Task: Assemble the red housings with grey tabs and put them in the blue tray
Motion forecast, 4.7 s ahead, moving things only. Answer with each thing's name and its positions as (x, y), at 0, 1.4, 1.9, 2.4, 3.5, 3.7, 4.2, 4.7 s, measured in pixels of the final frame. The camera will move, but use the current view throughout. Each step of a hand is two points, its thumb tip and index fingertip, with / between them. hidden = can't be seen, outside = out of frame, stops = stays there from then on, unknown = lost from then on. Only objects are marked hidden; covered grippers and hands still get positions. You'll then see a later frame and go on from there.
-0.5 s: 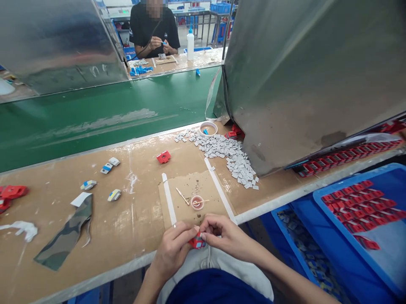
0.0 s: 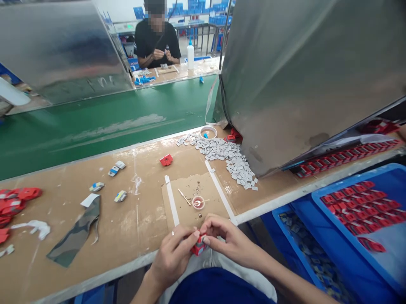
red toy car housing: (199, 244) (320, 193) (294, 174) hidden hidden hidden hidden hidden
red toy car housing: (166, 160) (166, 160) (166, 160) (166, 160) (176, 216) (178, 218) stops
thin wooden glue stick: (203, 201) hidden hidden hidden (202, 201) (200, 202) (196, 192) (201, 209)
right hand: (199, 240)/(199, 237) (313, 191)/(317, 194) (290, 177)/(296, 175) (294, 175)/(303, 174) (204, 203)/(201, 206) (199, 206)/(200, 208) (194, 215)/(198, 217) (204, 217)/(201, 205)

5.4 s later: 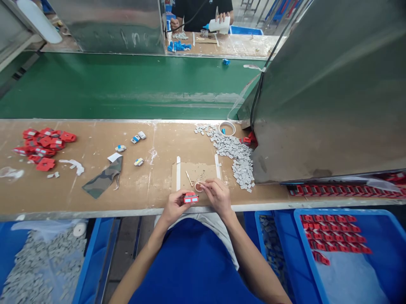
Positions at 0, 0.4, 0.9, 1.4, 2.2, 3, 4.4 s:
red toy car housing: (190, 198) (192, 200) (192, 200) (193, 200) (191, 199) (200, 199) (202, 206)
thin wooden glue stick: (204, 186) (206, 191) (203, 196) (203, 196) (203, 190) (203, 190) hidden
small grey tab: hidden hidden hidden hidden hidden (227, 186) (208, 204)
left hand: (195, 203)/(193, 195) (195, 203)/(195, 198) (193, 203)/(195, 199) (193, 203)/(195, 198) (195, 202)/(194, 197) (203, 205)/(202, 189) (203, 209)/(208, 195)
right hand: (203, 186)/(202, 189) (214, 188)/(212, 194) (200, 197)/(201, 202) (201, 196)/(202, 203) (232, 159)/(228, 157) (225, 188)/(223, 183) (211, 200)/(207, 210)

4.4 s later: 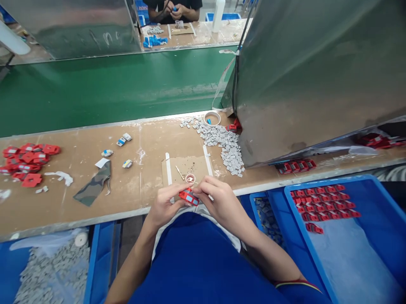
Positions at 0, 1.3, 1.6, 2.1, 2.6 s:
red toy car housing: (189, 197) (183, 208) (179, 212) (193, 196) (195, 200)
left hand: (191, 199)/(194, 185) (183, 209)/(191, 200) (177, 208)/(188, 205) (193, 211)/(192, 193) (189, 202)/(192, 202)
right hand: (196, 190)/(194, 200) (186, 207)/(192, 209) (183, 211)/(188, 212) (192, 204)/(193, 186) (192, 206)/(188, 196)

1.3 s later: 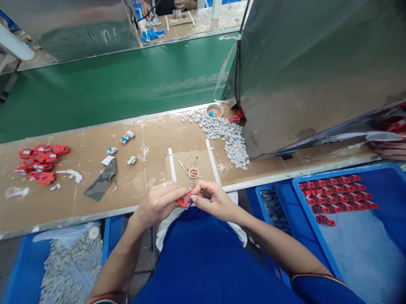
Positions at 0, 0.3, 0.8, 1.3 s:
red toy car housing: (185, 201) (181, 205) (195, 188) (197, 192)
left hand: (186, 201)/(193, 193) (180, 201)/(190, 197) (195, 203)/(194, 186) (191, 195)/(194, 195)
right hand: (188, 199)/(195, 202) (185, 203)/(191, 205) (194, 196)/(194, 179) (194, 198)/(190, 189)

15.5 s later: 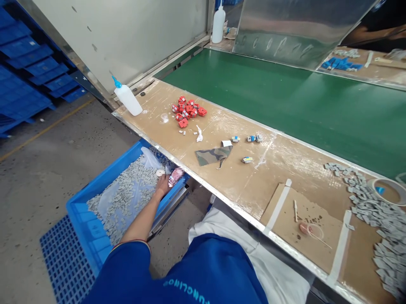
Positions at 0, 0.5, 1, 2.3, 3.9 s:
bunch of red housings: hidden hidden (319, 176) (308, 186) (306, 185)

